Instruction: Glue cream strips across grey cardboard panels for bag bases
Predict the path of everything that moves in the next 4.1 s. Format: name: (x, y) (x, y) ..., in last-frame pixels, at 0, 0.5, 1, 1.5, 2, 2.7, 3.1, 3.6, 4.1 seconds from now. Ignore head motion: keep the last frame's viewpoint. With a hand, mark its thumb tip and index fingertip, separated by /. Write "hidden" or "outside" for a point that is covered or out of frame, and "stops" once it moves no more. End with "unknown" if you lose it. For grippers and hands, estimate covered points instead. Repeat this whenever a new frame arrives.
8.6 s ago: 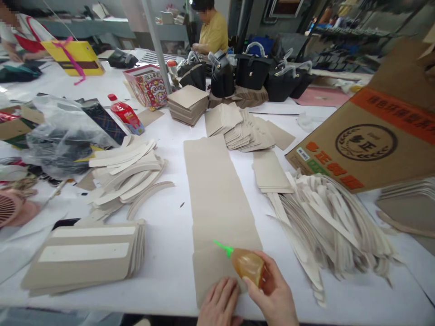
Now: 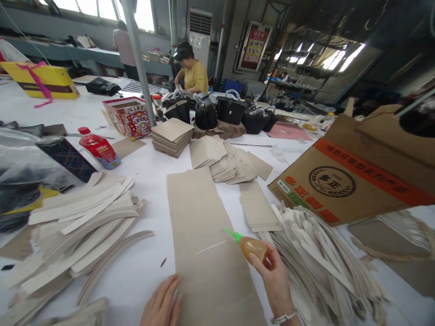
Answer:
amber glue bottle with green nozzle: (252, 249) (247, 247) (247, 247) (225, 253) (204, 259) (204, 261) (217, 250) (243, 238) (234, 239)
left hand: (180, 306)/(179, 281) (177, 290)/(178, 270) stops
right hand: (253, 255)/(260, 243) (247, 255)/(252, 238) (244, 256)/(250, 239) (225, 263)/(232, 243) (207, 273)/(207, 246) (207, 273)/(209, 248) (214, 258)/(223, 240) (244, 240)/(251, 235) (234, 240)/(240, 234)

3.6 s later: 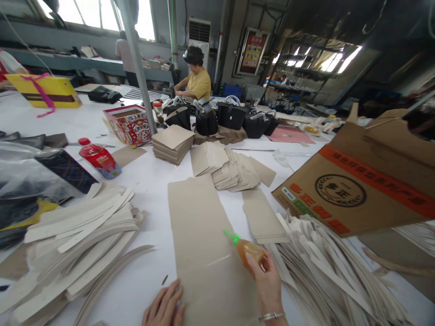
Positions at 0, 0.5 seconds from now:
amber glue bottle with green nozzle: (249, 253) (239, 253)
right hand: (249, 255)/(257, 248) (239, 255)/(245, 247)

